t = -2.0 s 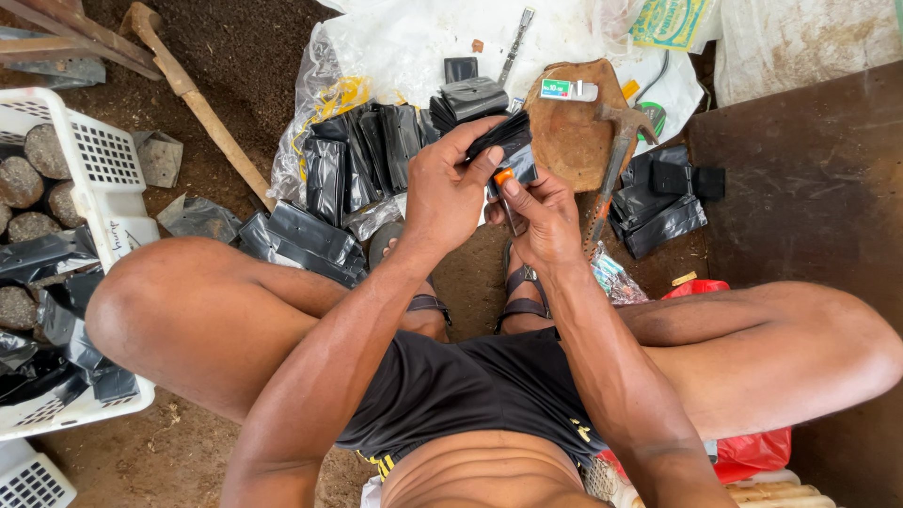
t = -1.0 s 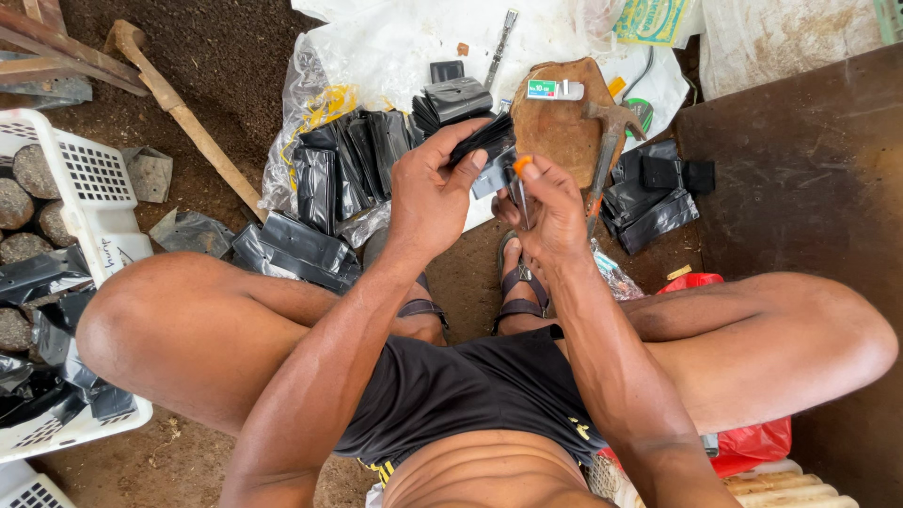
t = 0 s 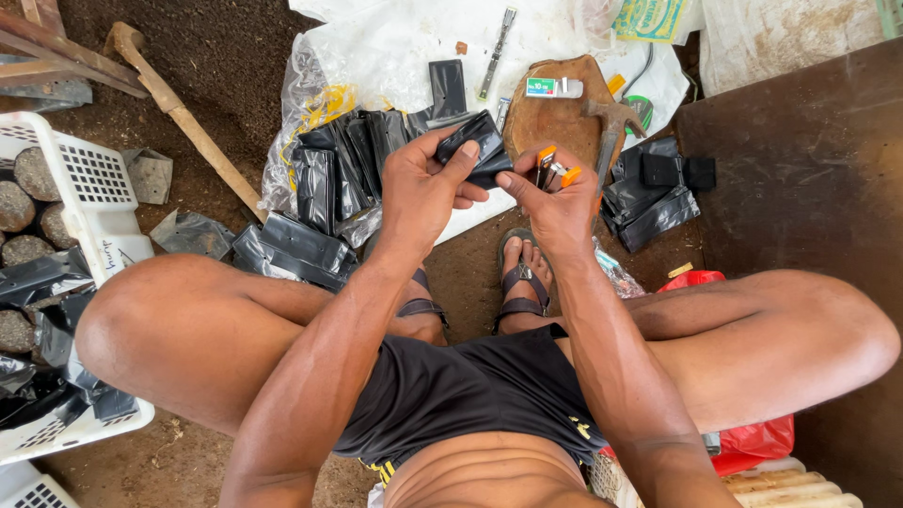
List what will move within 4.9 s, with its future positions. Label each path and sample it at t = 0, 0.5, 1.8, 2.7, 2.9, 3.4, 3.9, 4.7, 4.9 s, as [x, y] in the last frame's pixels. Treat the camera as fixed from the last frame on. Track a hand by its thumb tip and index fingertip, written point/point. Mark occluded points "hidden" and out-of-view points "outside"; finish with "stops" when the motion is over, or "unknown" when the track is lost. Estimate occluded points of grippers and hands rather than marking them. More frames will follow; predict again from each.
folded stack of black plastic bags: [476, 148] [471, 157] [441, 116] [452, 129] [458, 135] stops
orange-tipped metal stapler: [553, 172] [531, 181] [513, 183] [477, 200] [478, 198] [475, 201] [489, 200] [505, 189] [505, 190]
left hand: [474, 145]/[474, 129] [477, 155]/[475, 140] [456, 129]/[453, 102] [461, 139]/[458, 115] [469, 145]/[463, 122] [471, 148]/[465, 125] [474, 150]/[472, 129] stops
right hand: [501, 176]/[516, 171] [507, 165]/[524, 178] [501, 190]/[487, 177] [492, 185]/[476, 187] [493, 183]/[475, 182] [489, 186]/[475, 185] [499, 185]/[479, 187] [510, 172]/[501, 175] [512, 176]/[498, 177]

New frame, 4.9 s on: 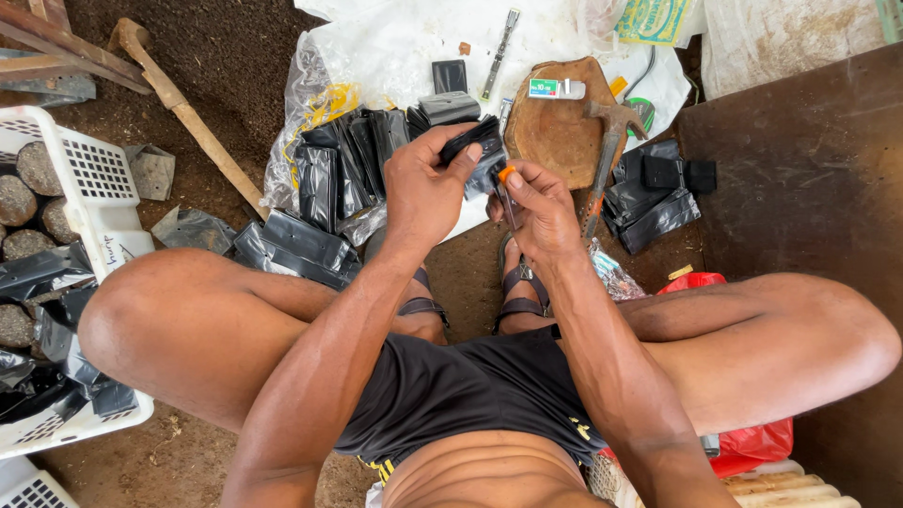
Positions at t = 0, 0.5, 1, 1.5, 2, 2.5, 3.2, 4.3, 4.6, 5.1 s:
folded stack of black plastic bags: [467, 138] [448, 130] [444, 112] [443, 109] [440, 100] [449, 85] [432, 69] [467, 113] [473, 115] [477, 117]
orange-tipped metal stapler: [508, 189] [526, 164] [558, 149] [557, 135] [545, 146] stops
blue-tipped metal stapler: [504, 114] [504, 114] [504, 114] [504, 114] [504, 114] [468, 161] [454, 126] [496, 150] [506, 161] [536, 159]
left hand: [478, 150]/[476, 126] [449, 127]/[445, 107] [441, 105]/[435, 87] [437, 100]/[434, 83] [433, 88]/[432, 71] [439, 81]/[438, 67] [419, 59]/[420, 46] [468, 106]/[466, 88] [477, 117]/[475, 97] [483, 127]/[483, 97]
right hand: [514, 176]/[501, 176] [510, 173]/[520, 163] [543, 161]/[567, 149] [539, 152]/[564, 134] [464, 188]/[495, 181] [499, 213]/[508, 212] [479, 170]/[488, 165] [499, 182]/[514, 181] [501, 186]/[516, 183] [508, 187]/[520, 184]

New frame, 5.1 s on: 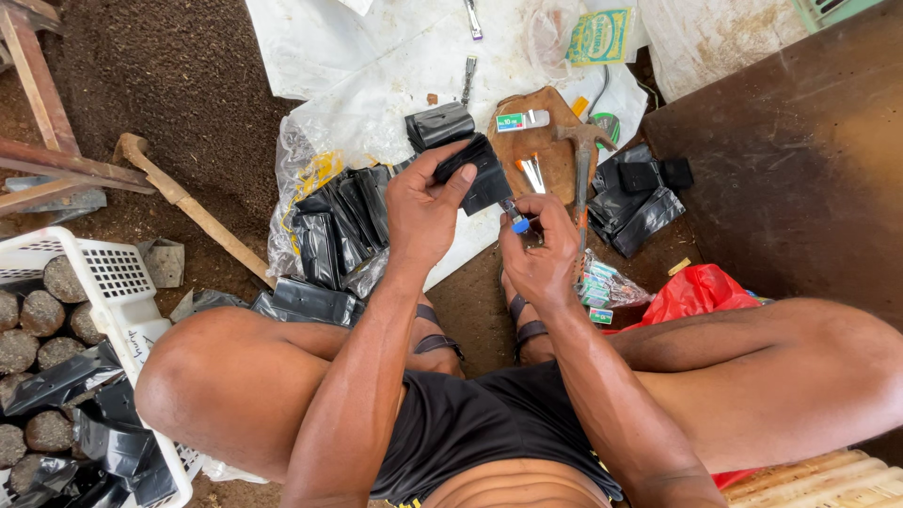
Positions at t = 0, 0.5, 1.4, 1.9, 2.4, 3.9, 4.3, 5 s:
blue-tipped metal stapler: [518, 222] [526, 216] [515, 205] [504, 206] [504, 206] [511, 211] stops
left hand: [472, 170]/[468, 144] [487, 180]/[485, 153] [477, 175]/[473, 150] [474, 176]/[469, 149] [483, 183]/[479, 155] [493, 189]/[492, 161] [495, 191]/[494, 162] [499, 195]/[494, 167]
right hand: [505, 217]/[515, 213] [509, 216]/[523, 206] [507, 226]/[508, 208] [512, 221]/[505, 208] [510, 227]/[509, 195] [530, 214]/[515, 207] stops

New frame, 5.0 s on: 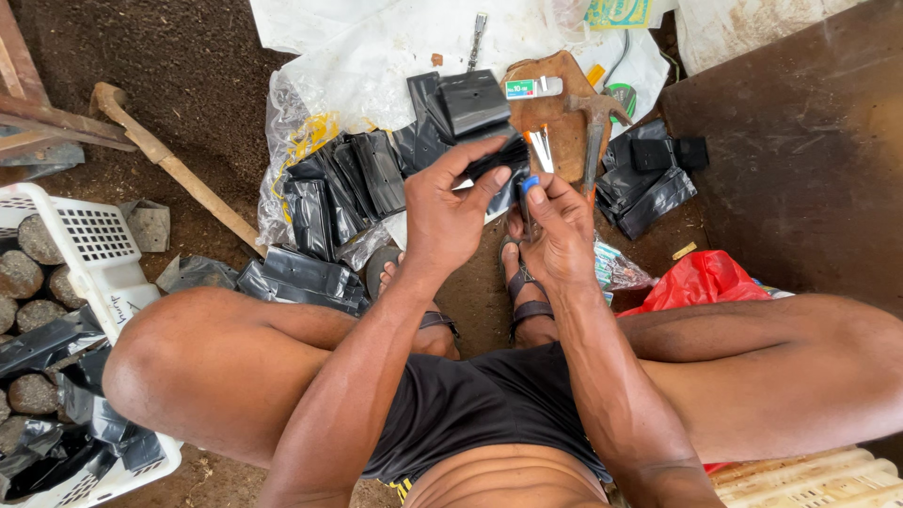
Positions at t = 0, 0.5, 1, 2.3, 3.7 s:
folded stack of black plastic bags: [485, 141] [493, 162] [480, 167] [465, 162] [467, 165]
blue-tipped metal stapler: [526, 198] [566, 193] [569, 188] [536, 180] [544, 184]
left hand: [506, 171]/[503, 140] [502, 183]/[501, 156] [483, 164]/[483, 164] [475, 171]/[470, 160] [476, 172]/[472, 149]
right hand: [536, 189]/[525, 181] [523, 186]/[523, 180] [510, 200]/[532, 183] [492, 195]/[514, 189] [497, 194]/[515, 186]

